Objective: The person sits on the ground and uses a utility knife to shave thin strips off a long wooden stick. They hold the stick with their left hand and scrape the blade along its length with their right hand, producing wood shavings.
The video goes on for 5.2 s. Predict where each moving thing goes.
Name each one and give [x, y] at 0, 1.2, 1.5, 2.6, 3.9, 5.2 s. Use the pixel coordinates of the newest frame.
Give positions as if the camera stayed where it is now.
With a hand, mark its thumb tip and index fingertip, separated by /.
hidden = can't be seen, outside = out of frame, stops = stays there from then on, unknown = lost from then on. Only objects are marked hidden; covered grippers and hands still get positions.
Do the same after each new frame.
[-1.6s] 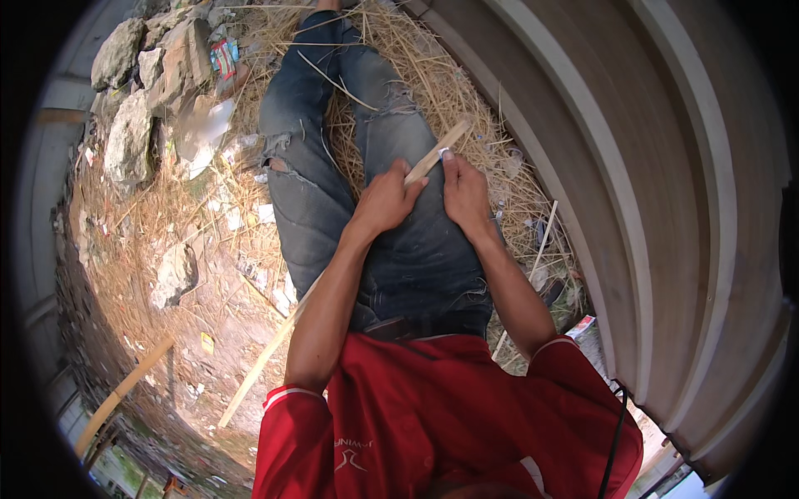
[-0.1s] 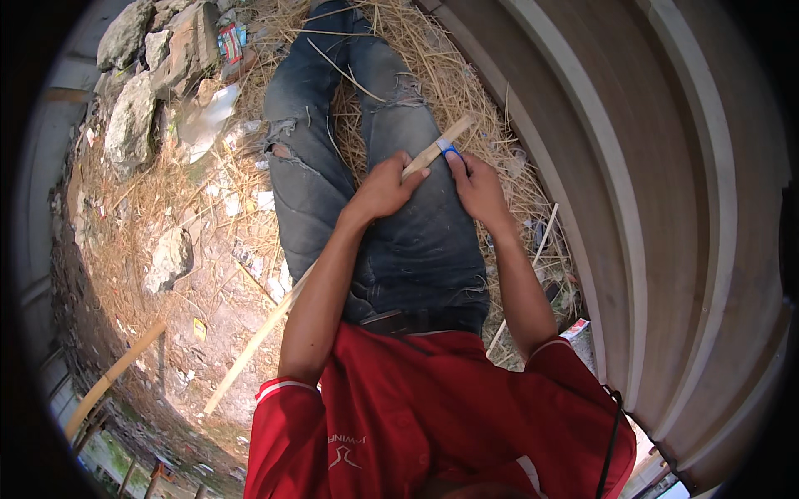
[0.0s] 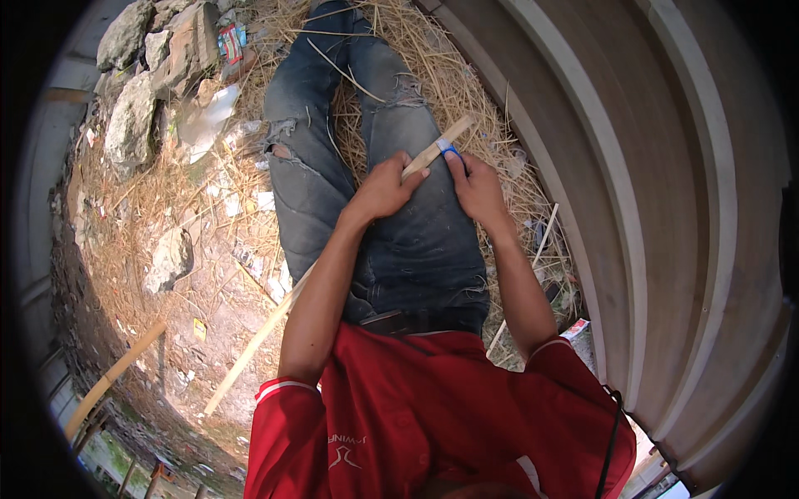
long wooden stick: [307, 277] [321, 262] [312, 269] [295, 316] [452, 87] [382, 54]
blue utility knife: [451, 152] [455, 157] [445, 176] [446, 174] [503, 112] [440, 45]
left hand: [427, 172]/[408, 171] [425, 178]/[404, 175] [420, 173]/[405, 175] [405, 201]/[386, 212] [469, 101]/[462, 76] [396, 69]/[371, 32]
right hand: [451, 156]/[453, 168] [454, 161]/[456, 179] [432, 178]/[445, 188] [434, 174]/[442, 188] [490, 107]/[501, 126] [418, 61]/[470, 63]

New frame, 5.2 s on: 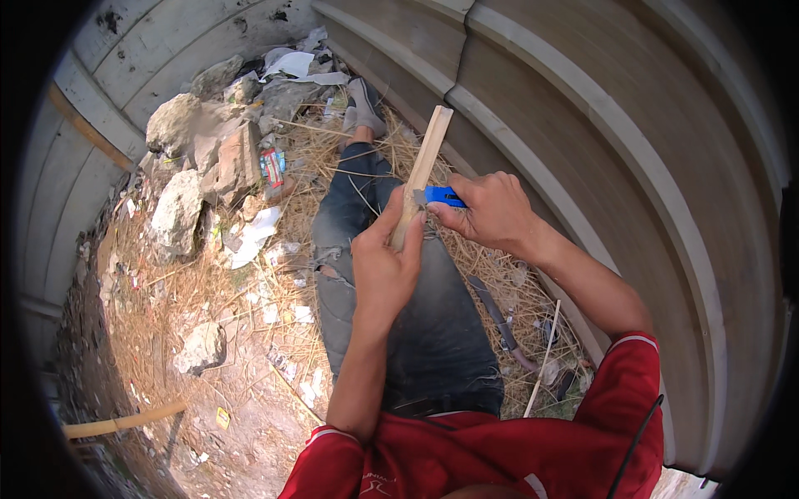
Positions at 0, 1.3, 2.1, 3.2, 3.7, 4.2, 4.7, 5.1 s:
long wooden stick: [409, 206] [380, 218] [369, 198] [373, 219] [412, 247] [372, 203] [351, 227] [388, 257]
blue utility knife: [444, 196] [493, 94] [426, 100] [459, 79] [479, 79] [389, 222] [442, 126] [490, 72]
left hand: [419, 216]/[401, 189] [391, 227]/[390, 209] [382, 219]/[382, 212] [366, 237]/[391, 240] [395, 260]/[418, 267] [353, 221]/[384, 236] [337, 230]/[369, 245] [365, 269]/[391, 285]
right hand: [432, 210]/[465, 204] [490, 104]/[511, 136] [439, 98]/[473, 110] [452, 89]/[476, 121] [461, 92]/[480, 125] [383, 227]/[416, 220] [424, 131]/[447, 160] [458, 74]/[475, 112]

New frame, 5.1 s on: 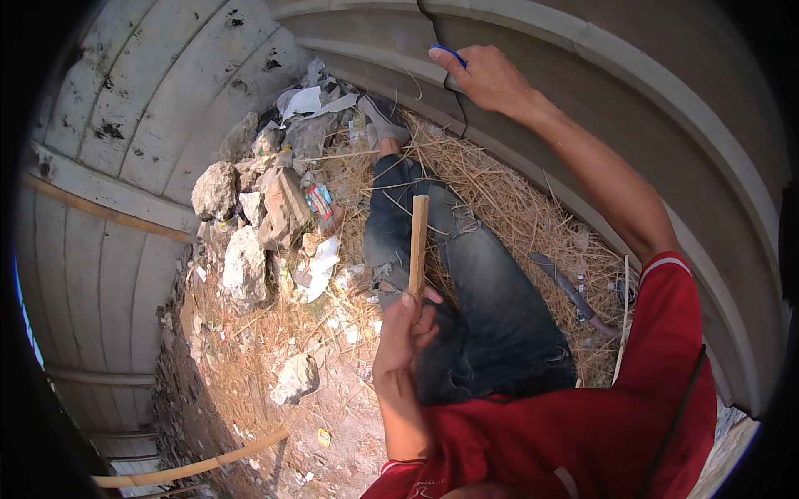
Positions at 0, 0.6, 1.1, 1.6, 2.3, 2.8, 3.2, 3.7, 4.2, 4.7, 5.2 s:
long wooden stick: [417, 268] [411, 247] [371, 226] [365, 220] [445, 172] [375, 320] [317, 281] [362, 217] [386, 199] [390, 197] [390, 206]
blue utility knife: [451, 55] [464, 25] [393, 120] [491, 148] [540, 260] [586, 243] [646, 200] [608, 241] [584, 306] [573, 333] [582, 304]
gray machete: [572, 293] [572, 293] [572, 293] [572, 293] [572, 293] [572, 293] [572, 293] [572, 293] [560, 281] [556, 302] [557, 307]
left hand: [397, 285]/[429, 293] [409, 263]/[413, 249] [394, 243]/[390, 230] [384, 232]/[380, 220] [462, 179]/[449, 173] [359, 181]/[382, 186] [248, 160]/[298, 148] [343, 90]/[367, 90] [376, 89]/[397, 91] stops
right hand: [418, 73]/[457, 98] [426, 49]/[465, 76] [395, 103]/[435, 113] [490, 134]/[482, 148] [542, 248]/[537, 269] [587, 228]/[577, 244] [652, 183]/[636, 198] [599, 249]/[607, 248] [583, 317]/[591, 308] [571, 342]/[579, 338] [576, 311]/[586, 309]

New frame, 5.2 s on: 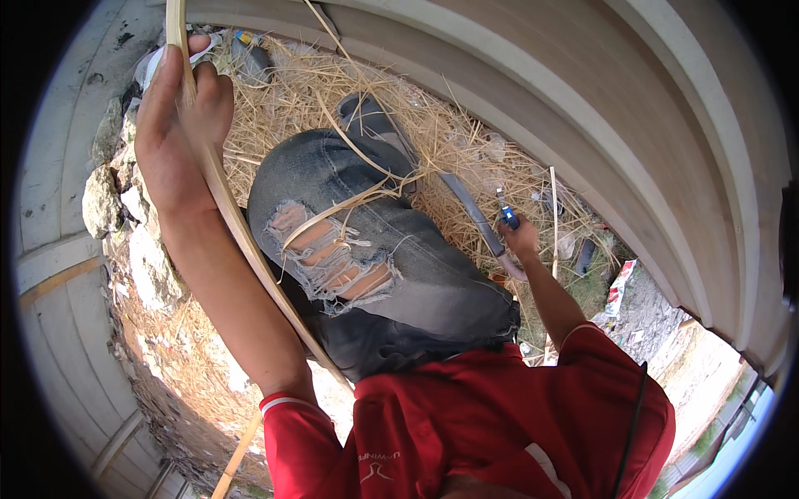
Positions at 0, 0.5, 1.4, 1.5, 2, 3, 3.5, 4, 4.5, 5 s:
long wooden stick: [231, 212] [240, 250] [228, 145] [215, 151] [199, 151] [199, 187] [198, 188] [207, 190] [203, 197] [203, 198]
blue utility knife: [509, 217] [473, 174] outside outside outside [199, 18] [192, 16] [201, 44] [159, 65] [230, 9]
left hand: [172, 52]/[213, 36] [152, 91]/[191, 72] [195, 39]/[222, 37] [193, 52]/[218, 49] [175, 63]/[205, 45] [153, 94]/[188, 78] [149, 97]/[184, 76] [165, 88]/[200, 80] [163, 108]/[200, 93] [185, 105]/[225, 98]
right hand: [503, 226]/[514, 222] [518, 205]/[525, 206] [200, 14]/[221, 0] [193, 27]/[218, 17] [165, 9]/[195, 7] [195, 26]/[214, 38] [191, 21]/[216, 30] [187, 41]/[233, 25] [135, 75]/[192, 61] [210, 26]/[274, 21]

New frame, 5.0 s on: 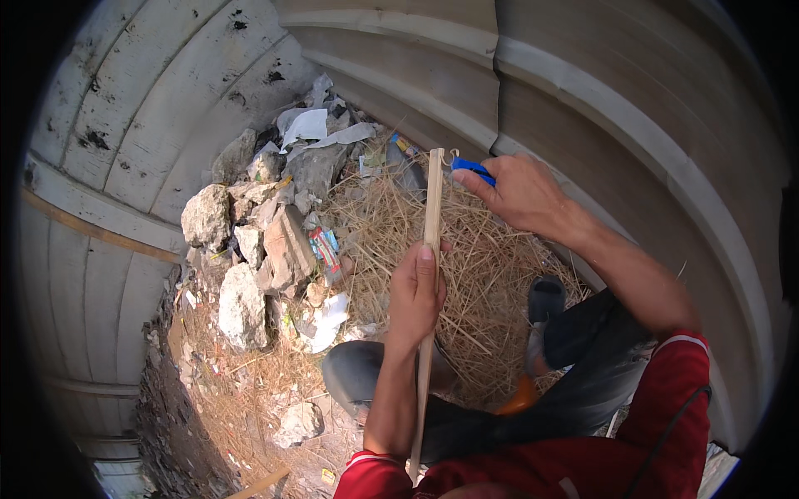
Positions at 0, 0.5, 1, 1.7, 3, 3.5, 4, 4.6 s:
long wooden stick: [427, 331] [419, 311] [414, 315] [414, 325] [417, 307] [418, 314] [422, 319] [462, 326]
blue utility knife: [473, 171] [446, 249] [441, 248] [440, 261] [462, 214] [433, 231] [472, 147] [486, 82]
left hand: [431, 248]/[457, 253] [404, 253]/[438, 247] [386, 257]/[438, 249] [414, 281]/[448, 276] [395, 253]/[429, 267] [394, 246]/[432, 266] [395, 260]/[445, 255] [435, 276]/[465, 251]
right hand: [463, 184]/[501, 198] [441, 253]/[479, 247] [435, 254]/[479, 249] [432, 272]/[471, 263] [447, 228]/[491, 238] [426, 250]/[460, 233] [455, 158]/[493, 176] [461, 103]/[499, 135]

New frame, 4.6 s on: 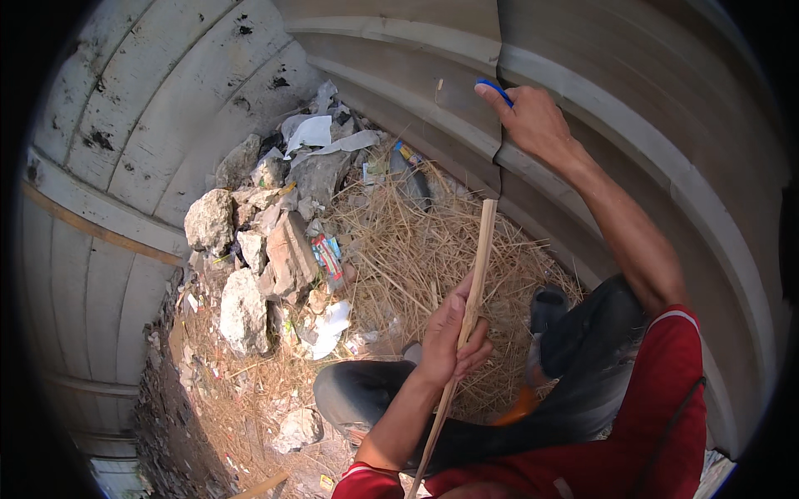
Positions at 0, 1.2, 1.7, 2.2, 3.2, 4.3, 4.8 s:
long wooden stick: [464, 337] [423, 329] [425, 327] [473, 290] [416, 266] [448, 285] [415, 271]
blue utility knife: [494, 91] [486, 166] [486, 191] [513, 119] [442, 273] [467, 138] [442, 213]
left hand: [439, 286]/[470, 261] [422, 302]/[427, 255] [415, 289]/[444, 252] [468, 287]/[480, 275] [404, 267]/[416, 245] [443, 293]/[457, 293] [403, 274]/[411, 245]
right hand: [469, 112]/[506, 145] [470, 171]/[508, 196] [460, 212]/[476, 210] [474, 141]/[476, 157] [433, 289]/[463, 281] [456, 144]/[493, 167] [430, 224]/[461, 224]

